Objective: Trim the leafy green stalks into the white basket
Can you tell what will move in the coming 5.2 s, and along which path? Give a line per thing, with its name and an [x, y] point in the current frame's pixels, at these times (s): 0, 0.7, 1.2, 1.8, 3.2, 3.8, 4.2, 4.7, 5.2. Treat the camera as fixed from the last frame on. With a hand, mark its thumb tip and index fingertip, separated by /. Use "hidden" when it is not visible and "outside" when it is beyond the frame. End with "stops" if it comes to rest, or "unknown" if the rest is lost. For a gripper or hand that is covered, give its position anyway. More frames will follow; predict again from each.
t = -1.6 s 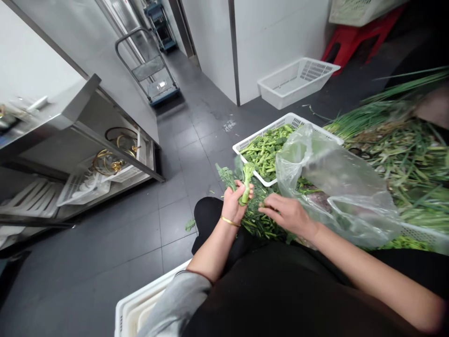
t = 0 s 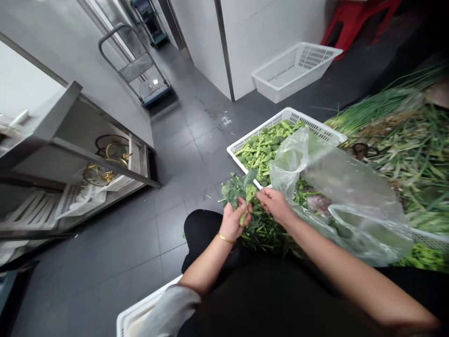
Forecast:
leafy broccolini stalk: [243, 197] [250, 182] [228, 205] [242, 201] [241, 211] [246, 213] [254, 224] [247, 211] [245, 211]
left hand: [245, 204]/[241, 205] [250, 173]/[257, 184] [225, 194]/[230, 203] [246, 217]/[239, 206] unknown
right hand: [255, 195]/[262, 203] [262, 214]/[257, 206] [251, 257]/[237, 253] [248, 225]/[252, 219] [241, 213]/[253, 219] [243, 215]/[253, 216] [253, 218]/[263, 221] [248, 217]/[252, 218] [246, 213]/[261, 223]

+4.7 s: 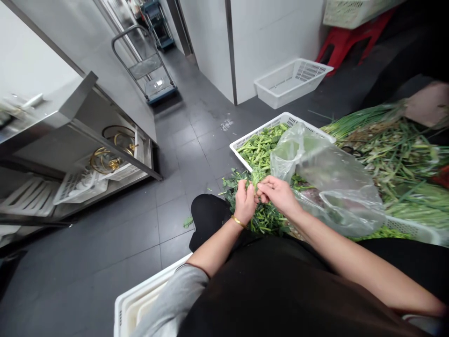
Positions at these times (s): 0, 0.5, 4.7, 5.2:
clear plastic bag: [327, 180] [327, 180] [313, 178] [314, 180]
left hand: [256, 184]/[252, 188] [257, 185]/[254, 184] [291, 130]/[289, 133] [299, 163]/[297, 159]

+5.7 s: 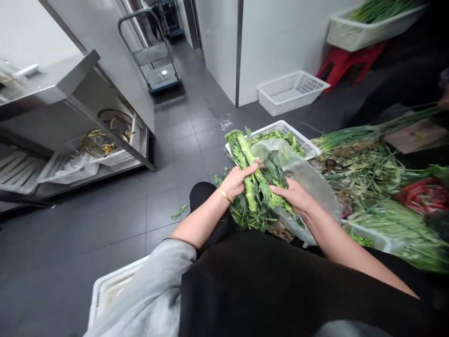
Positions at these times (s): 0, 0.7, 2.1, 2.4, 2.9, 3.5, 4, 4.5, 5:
bunch of leafy broccolini stalks: [256, 176] [233, 173] [215, 172] [213, 170] [227, 174] [233, 175] [214, 168] [224, 176] [223, 176]
left hand: [259, 167]/[261, 163] [235, 182]/[242, 183] [219, 168]/[219, 170] [218, 169]/[221, 173] [232, 171]/[233, 176] [237, 176]/[236, 174] [215, 167]/[220, 165] [229, 174]/[230, 175] [228, 175]/[231, 177]
right hand: [270, 187]/[266, 181] [291, 153]/[287, 148] [245, 197]/[240, 197] [244, 195]/[239, 174] [239, 186]/[239, 185] [240, 157]/[246, 168] [242, 207]/[232, 191] [237, 195]/[233, 198] [234, 195]/[231, 193]

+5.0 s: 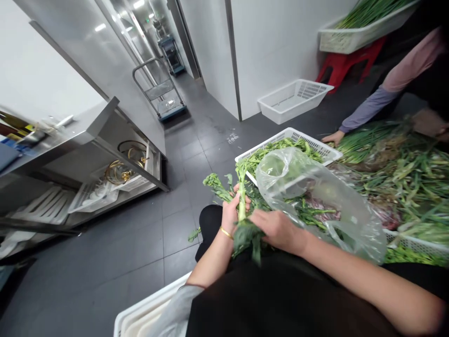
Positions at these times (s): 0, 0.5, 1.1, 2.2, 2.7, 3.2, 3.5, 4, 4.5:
bunch of leafy broccolini stalks: [238, 197] [239, 197] [237, 201] [252, 204] [265, 201] [266, 148] [266, 112] [255, 204] [242, 198]
left hand: [242, 195]/[246, 196] [247, 204]/[239, 190] [239, 199]/[242, 189] [249, 194]/[253, 201] [264, 192]/[264, 193] unknown
right hand: [253, 217]/[249, 215] [260, 200]/[262, 201] [264, 190]/[271, 199] [285, 179]/[289, 195] [279, 192]/[274, 190] outside outside [260, 183]/[264, 200] [249, 189]/[260, 205]

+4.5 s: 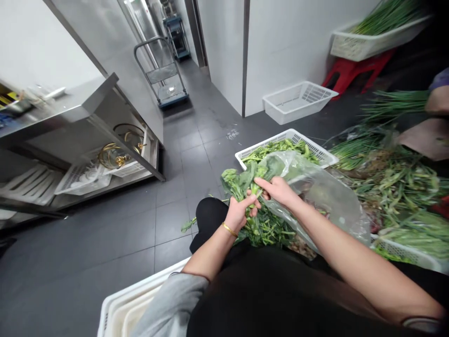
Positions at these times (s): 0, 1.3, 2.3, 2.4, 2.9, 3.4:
bunch of leafy broccolini stalks: [246, 190] [251, 197] [251, 202] [252, 202] [245, 197] [246, 157]
left hand: [254, 195]/[253, 196] [259, 188]/[259, 193] [258, 194]/[261, 196] [260, 195]/[263, 198] [254, 192]/[254, 190] [259, 147]/[256, 150]
right hand: [254, 182]/[262, 199] [259, 188]/[260, 198] [265, 189]/[262, 192] [265, 184]/[267, 190] [258, 206]/[263, 205] [261, 225]/[267, 229]

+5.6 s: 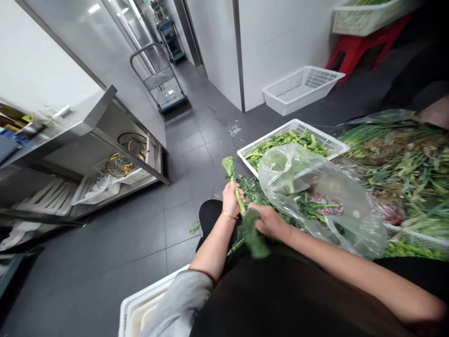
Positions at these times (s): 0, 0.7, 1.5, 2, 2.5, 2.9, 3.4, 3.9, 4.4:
bunch of leafy broccolini stalks: [236, 190] [249, 193] [228, 190] [252, 195] [247, 195] [245, 200] [250, 198] [262, 210] [290, 199]
left hand: [238, 180]/[240, 187] [243, 189]/[249, 196] [234, 189]/[234, 197] [249, 189]/[252, 192] [247, 188]/[251, 192] [245, 187]/[252, 189] [249, 188]/[248, 190] [262, 196]/[267, 199] [273, 181]/[296, 191]
right hand: [246, 204]/[253, 213] [252, 192]/[261, 203] [263, 231]/[270, 228] [257, 186]/[263, 195] [254, 197]/[260, 196] [261, 201]/[258, 204] [268, 229]/[259, 229] [267, 198]/[273, 203] [275, 199]/[287, 203]

